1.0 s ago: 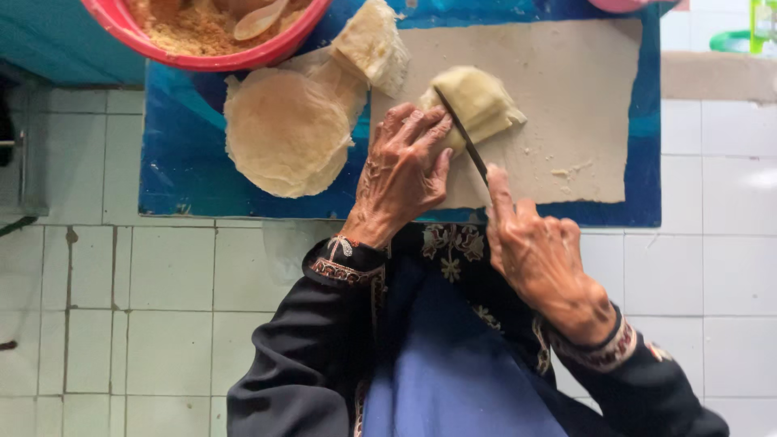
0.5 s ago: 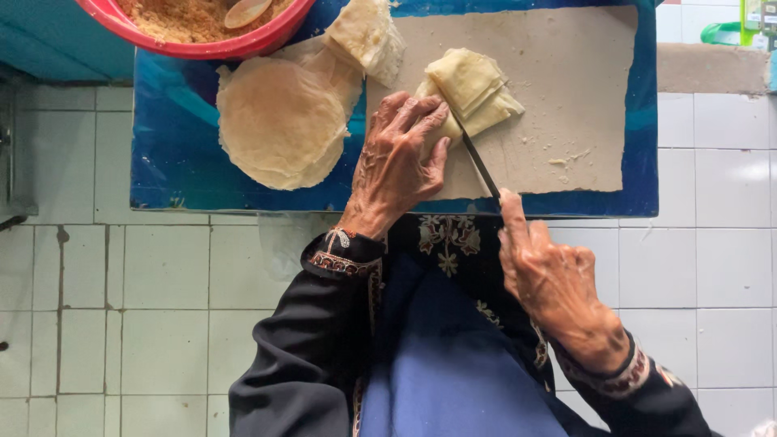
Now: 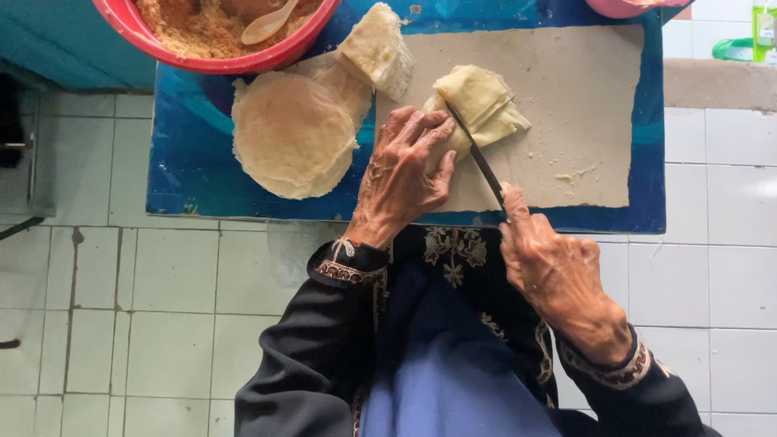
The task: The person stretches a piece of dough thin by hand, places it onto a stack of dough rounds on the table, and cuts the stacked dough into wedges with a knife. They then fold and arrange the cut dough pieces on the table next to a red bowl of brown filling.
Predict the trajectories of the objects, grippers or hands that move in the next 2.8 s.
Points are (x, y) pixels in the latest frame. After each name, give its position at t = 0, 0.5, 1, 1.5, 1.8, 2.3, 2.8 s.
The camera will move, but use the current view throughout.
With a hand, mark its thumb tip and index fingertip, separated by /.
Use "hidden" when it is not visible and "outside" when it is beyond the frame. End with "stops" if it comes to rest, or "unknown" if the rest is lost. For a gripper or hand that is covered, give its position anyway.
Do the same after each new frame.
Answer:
kitchen knife: (492, 180) (500, 178) (495, 170) (581, 148) (561, 94) (511, 20) hidden
folded cut dough piece: (472, 92) (472, 92) (472, 92) (472, 92) (472, 92) (458, 84) (467, 66)
left hand: (449, 159)/(453, 122) (451, 160)/(454, 124) (450, 159)/(453, 123) (456, 159)/(454, 120) (453, 144)/(432, 99) stops
right hand: (507, 235)/(514, 185) (512, 226)/(513, 175) (507, 210)/(508, 163) (578, 206)/(588, 162) (566, 123)/(577, 90) (472, 95)/(485, 69) (470, 67)/(472, 36)

